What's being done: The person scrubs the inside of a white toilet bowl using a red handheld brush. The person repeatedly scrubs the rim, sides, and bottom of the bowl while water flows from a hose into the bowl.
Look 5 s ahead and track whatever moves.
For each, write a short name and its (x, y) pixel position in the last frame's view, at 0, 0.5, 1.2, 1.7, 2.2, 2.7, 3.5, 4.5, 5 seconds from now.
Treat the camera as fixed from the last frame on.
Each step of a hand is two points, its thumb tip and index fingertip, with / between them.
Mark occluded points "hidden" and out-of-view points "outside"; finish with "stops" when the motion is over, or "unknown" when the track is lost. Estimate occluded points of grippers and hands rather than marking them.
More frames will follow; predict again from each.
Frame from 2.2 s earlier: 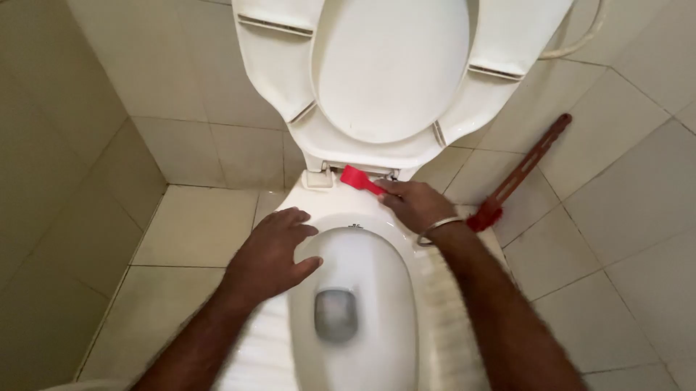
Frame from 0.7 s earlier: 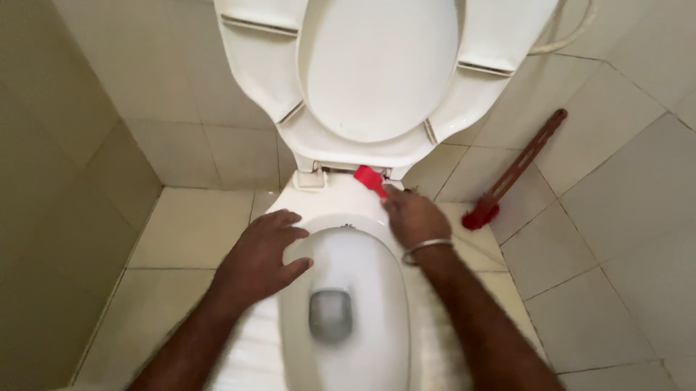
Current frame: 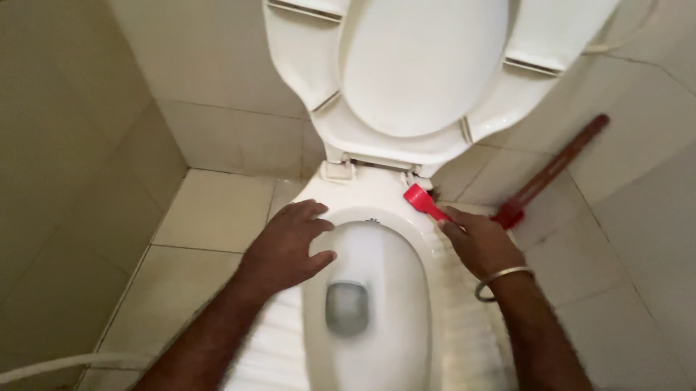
small red scrub brush: (427, 206) (437, 231) (438, 243) (421, 241) (391, 213) (365, 241) (326, 308) (371, 174) (385, 199)
left hand: (327, 257)/(324, 229) (329, 257)/(326, 228) (326, 258)/(326, 231) (328, 258)/(326, 230) (314, 239)/(326, 208) (298, 235)/(317, 207) (299, 231)/(319, 206) stops
right hand: (442, 224)/(444, 208) (460, 257)/(456, 236) (461, 260)/(456, 249) (442, 259)/(441, 242) (420, 232)/(415, 231) (396, 250)/(392, 250) (367, 335)/(358, 315) (385, 185)/(386, 180) (404, 198)/(406, 194)

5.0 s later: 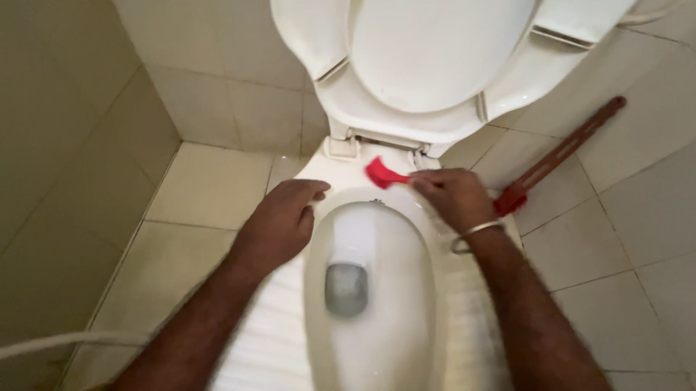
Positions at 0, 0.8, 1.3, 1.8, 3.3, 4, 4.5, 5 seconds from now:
small red scrub brush: (391, 177) (324, 229) (350, 216) (355, 223) (314, 239) (321, 267) (326, 252) (326, 245)
right hand: (412, 177)/(413, 173) (328, 238)/(320, 236) (347, 228)/(340, 227) (348, 233)/(346, 230) (315, 250)/(309, 254) (341, 274)/(329, 275) (339, 269)/(327, 269) (343, 261)/(329, 255)

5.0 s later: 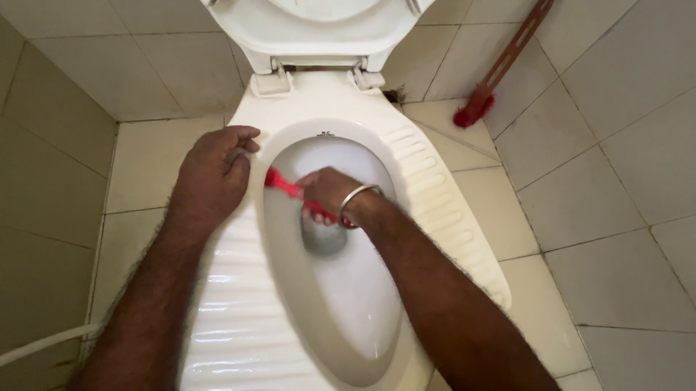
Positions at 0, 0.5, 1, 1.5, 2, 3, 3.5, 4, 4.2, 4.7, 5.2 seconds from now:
small red scrub brush: (286, 186) (291, 179) (286, 184) (286, 202) (292, 236) (338, 344) (338, 346) (335, 337) (311, 298) (358, 372) (388, 326)
right hand: (306, 198)/(293, 195) (303, 187)/(295, 189) (304, 192)/(289, 189) (301, 207)/(287, 209) (314, 233)/(295, 237) (365, 318)/(347, 332) (363, 327)/(356, 338) (358, 322)/(343, 329) (335, 296)/(325, 298) (383, 357)/(379, 360) (418, 321)/(411, 321)

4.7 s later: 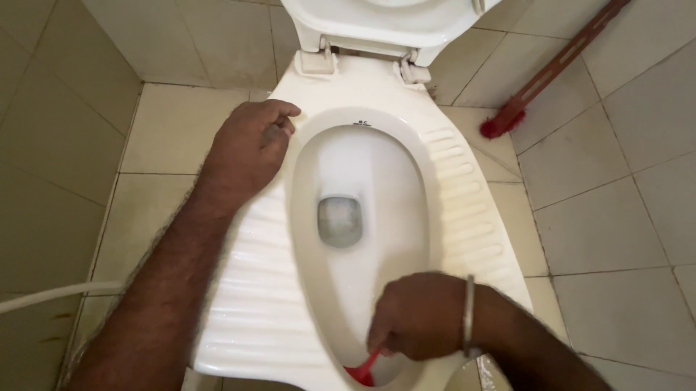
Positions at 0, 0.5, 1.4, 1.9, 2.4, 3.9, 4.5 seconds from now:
small red scrub brush: (368, 365) (402, 322) (384, 266) (418, 239) (419, 198) (399, 156) (412, 196)
left hand: (284, 132)/(295, 113) (285, 132)/(292, 117) (367, 272)/(356, 277) (409, 253)/(406, 266) (414, 218)/(412, 233) (402, 173)/(406, 176) (403, 211)/(404, 219)
right hand: (395, 353)/(389, 356) (434, 321)/(426, 321) (439, 201)/(435, 176) (440, 161)/(436, 157) (446, 145)/(441, 146) stops

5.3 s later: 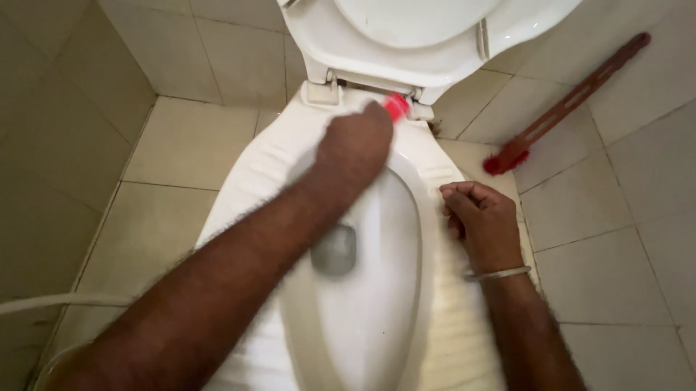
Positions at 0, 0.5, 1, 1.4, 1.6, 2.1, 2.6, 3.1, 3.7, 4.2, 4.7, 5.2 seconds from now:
small red scrub brush: (394, 110) (445, 128) (373, 127) (422, 118) (424, 146) (389, 118) (403, 114) (382, 109) (380, 114) (389, 121) (348, 109) (348, 99)
left hand: (378, 138)/(375, 129) (411, 137)/(415, 130) (409, 137)/(415, 131) (397, 132)/(397, 126) (387, 149)/(388, 144) (361, 137)/(364, 132) (377, 144)/(379, 145) (364, 137)/(363, 137) (371, 140)/(372, 137) (358, 130)/(364, 131) (336, 124)/(338, 115) (330, 111)/(326, 115)

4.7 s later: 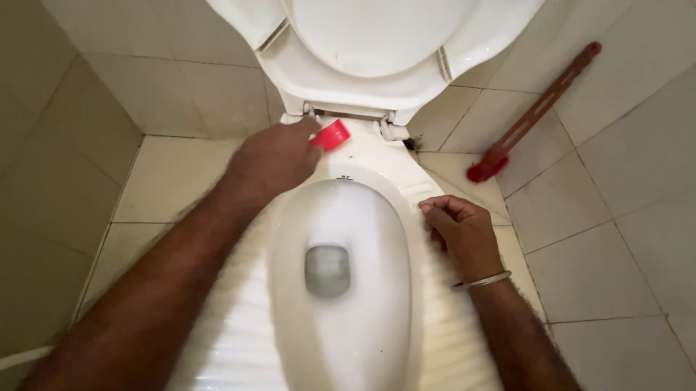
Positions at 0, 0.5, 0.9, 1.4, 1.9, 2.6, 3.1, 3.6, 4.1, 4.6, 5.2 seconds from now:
small red scrub brush: (327, 138) (327, 128) (329, 145) (328, 138) (378, 212) (368, 198) (384, 212) (391, 221) (399, 245) (390, 237) (399, 279)
left hand: (317, 153)/(319, 144) (311, 140)/(308, 144) (294, 152)/(293, 156) (303, 144)/(302, 147) (347, 220)/(348, 225) (367, 214)/(375, 210) (386, 225)/(387, 216) (391, 229)/(396, 222) (403, 268)/(413, 259) (399, 238)/(403, 239) (392, 301)/(400, 290)

